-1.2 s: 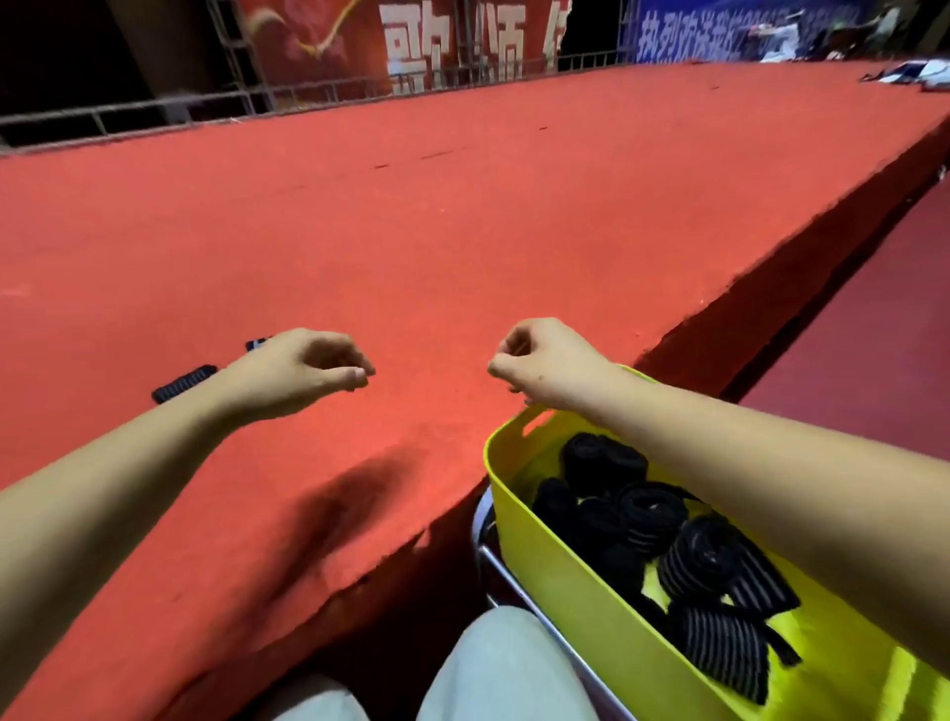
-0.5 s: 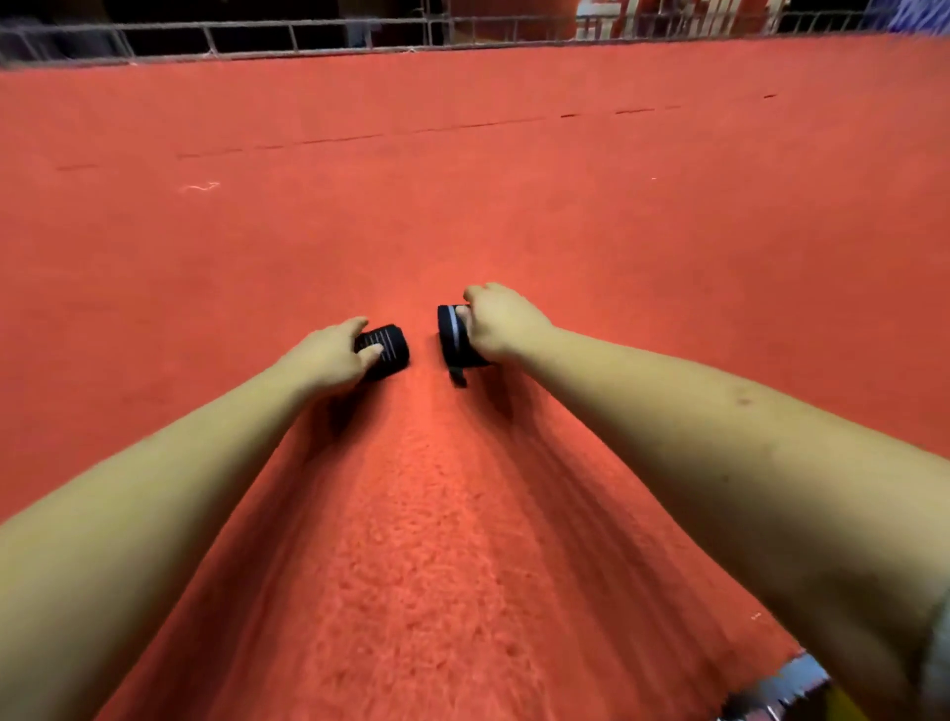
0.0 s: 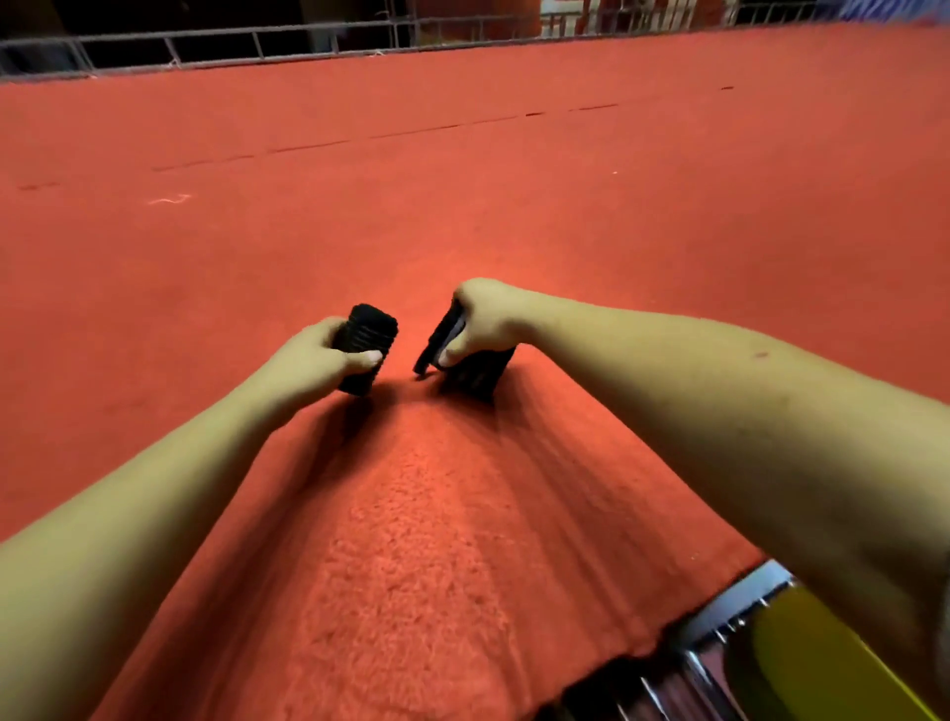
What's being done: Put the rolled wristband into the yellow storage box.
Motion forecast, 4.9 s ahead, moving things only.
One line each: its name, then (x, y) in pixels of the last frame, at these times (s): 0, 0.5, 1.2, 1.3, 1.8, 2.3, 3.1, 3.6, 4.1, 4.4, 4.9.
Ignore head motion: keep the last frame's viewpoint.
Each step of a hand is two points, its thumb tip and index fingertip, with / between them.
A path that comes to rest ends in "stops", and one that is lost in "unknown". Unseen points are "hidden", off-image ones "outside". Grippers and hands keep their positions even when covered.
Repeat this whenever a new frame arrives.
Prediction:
black rolled wristband: (365, 348) outside outside outside outside outside outside outside outside stops
black rolled wristband with grey stripes: (472, 354) outside outside outside outside outside stops
left hand: (381, 358)/(371, 340) outside outside outside outside outside outside outside outside unknown
right hand: (438, 365)/(457, 337) outside outside outside outside outside outside outside outside unknown

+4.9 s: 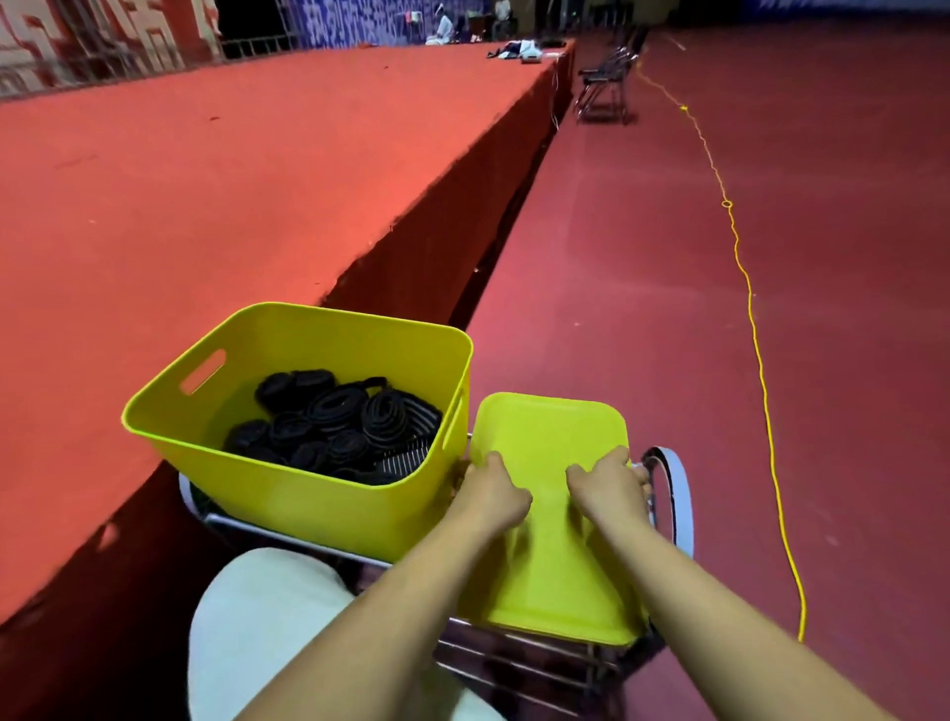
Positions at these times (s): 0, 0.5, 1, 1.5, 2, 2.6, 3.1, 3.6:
yellow storage box lid: (551, 505) (554, 502) (603, 393) (372, 300) (337, 368) (329, 378) (339, 390) (339, 390)
left hand: (523, 494)/(498, 467) (521, 477)/(487, 468) (522, 375)/(523, 375) (287, 325)/(260, 320) (146, 368)/(127, 406) (142, 379)/(138, 412) (68, 370)/(70, 394) outside
right hand: (576, 475)/(615, 468) (612, 466)/(611, 431) (680, 389)/(671, 368) (479, 349)/(481, 346) (448, 349)/(462, 366) (444, 369)/(457, 376) (381, 308)/(394, 282) outside

